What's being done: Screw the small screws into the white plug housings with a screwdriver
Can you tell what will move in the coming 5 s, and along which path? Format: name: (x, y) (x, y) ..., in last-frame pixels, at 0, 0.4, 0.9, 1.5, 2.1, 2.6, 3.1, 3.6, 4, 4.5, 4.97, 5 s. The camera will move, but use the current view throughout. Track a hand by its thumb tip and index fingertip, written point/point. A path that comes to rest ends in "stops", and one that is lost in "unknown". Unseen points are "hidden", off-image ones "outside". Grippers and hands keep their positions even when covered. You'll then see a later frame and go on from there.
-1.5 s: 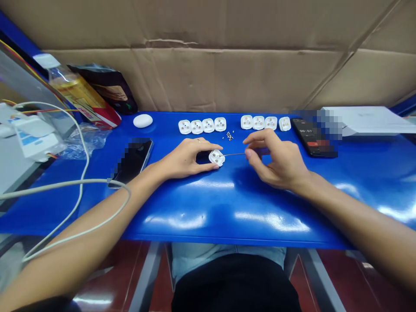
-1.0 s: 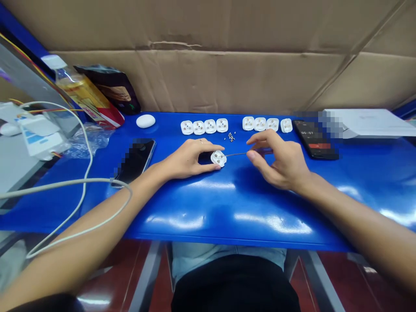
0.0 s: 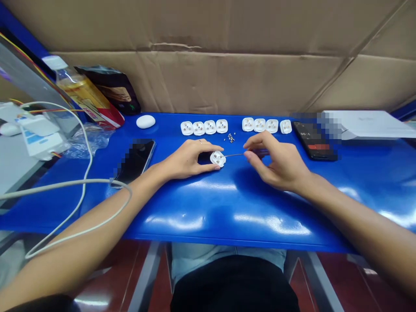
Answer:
screwdriver with purple handle: (250, 153) (250, 152) (250, 149) (247, 152) (254, 135) (248, 140) (245, 145) (243, 150) (244, 151) (246, 154) (250, 156) (251, 157)
small metal screw: (224, 140) (224, 140) (224, 140) (224, 140) (224, 140) (224, 139) (215, 138) (215, 143) (214, 145) (217, 151) (221, 156) (221, 156)
left hand: (222, 168)/(226, 151) (222, 168)/(225, 151) (223, 167)/(225, 153) (222, 168)/(225, 152) (222, 167)/(227, 151) (219, 166)/(226, 145) (221, 148)/(214, 140) (217, 145)/(214, 143) (217, 147)/(214, 147) (219, 153)/(217, 154) (221, 167)/(225, 146) (222, 167)/(225, 147)
right hand: (246, 157)/(244, 149) (248, 154)/(248, 149) (244, 150)/(248, 152) (242, 152)/(249, 155) (255, 133)/(254, 135) (247, 140)/(246, 140) (248, 149)/(245, 145) (245, 155)/(240, 150) (248, 152)/(243, 150) (244, 159)/(247, 155) (250, 158)/(252, 158) (250, 159)/(253, 158)

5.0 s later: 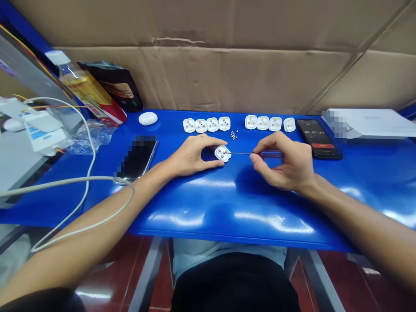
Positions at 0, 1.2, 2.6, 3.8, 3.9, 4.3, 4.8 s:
right hand: (253, 157)/(256, 156) (250, 159)/(254, 160) (251, 156)/(252, 152) (250, 155)/(249, 150) (251, 156)/(248, 151) (253, 159)/(250, 151) (253, 161)/(248, 158)

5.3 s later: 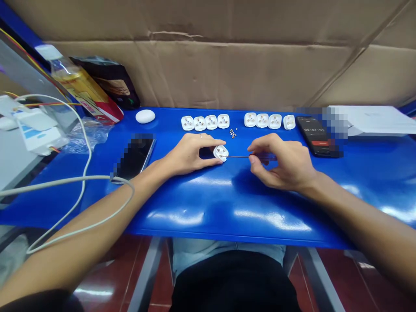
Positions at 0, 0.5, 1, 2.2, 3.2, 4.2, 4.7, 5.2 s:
right hand: (253, 158)/(249, 152) (248, 154)/(249, 150) (250, 157)/(248, 151) (250, 158)/(247, 148) (250, 151)/(248, 148) (251, 154)/(248, 142) (249, 152)/(247, 139) (250, 153)/(249, 147)

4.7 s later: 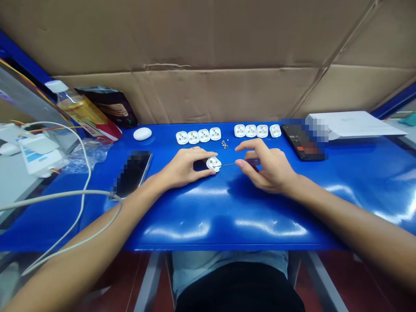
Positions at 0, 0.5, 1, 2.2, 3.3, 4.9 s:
screwdriver with purple handle: (239, 164) (239, 164) (239, 164) (240, 160) (244, 152) (243, 163)
left hand: (216, 172)/(219, 156) (216, 172)/(219, 156) (216, 171)/(219, 156) (216, 171)/(218, 157) (217, 169)/(219, 142) (244, 128)/(244, 125)
right hand: (238, 162)/(235, 151) (239, 163)/(238, 158) (238, 164)/(234, 151) (236, 155)/(243, 165) (240, 150)/(245, 156) (238, 163)/(246, 163)

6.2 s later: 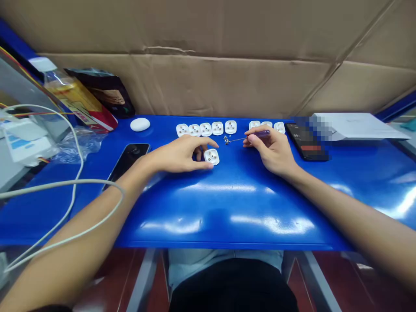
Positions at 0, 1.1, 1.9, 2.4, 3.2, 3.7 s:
screwdriver with purple handle: (248, 137) (252, 142) (251, 147) (245, 153) (250, 152) (251, 154)
white plug housing: (211, 157) (216, 158) (216, 157) (216, 157) (218, 158) (219, 161)
left hand: (214, 165)/(218, 149) (223, 149)/(220, 150) (223, 155)/(225, 149) (219, 166)/(223, 151) (222, 166)/(228, 154) (224, 169)/(227, 156)
right hand: (248, 136)/(246, 136) (250, 147)/(248, 140) (248, 152)/(250, 147) (241, 160)/(240, 154) (244, 155)/(246, 145) (250, 147)/(250, 147)

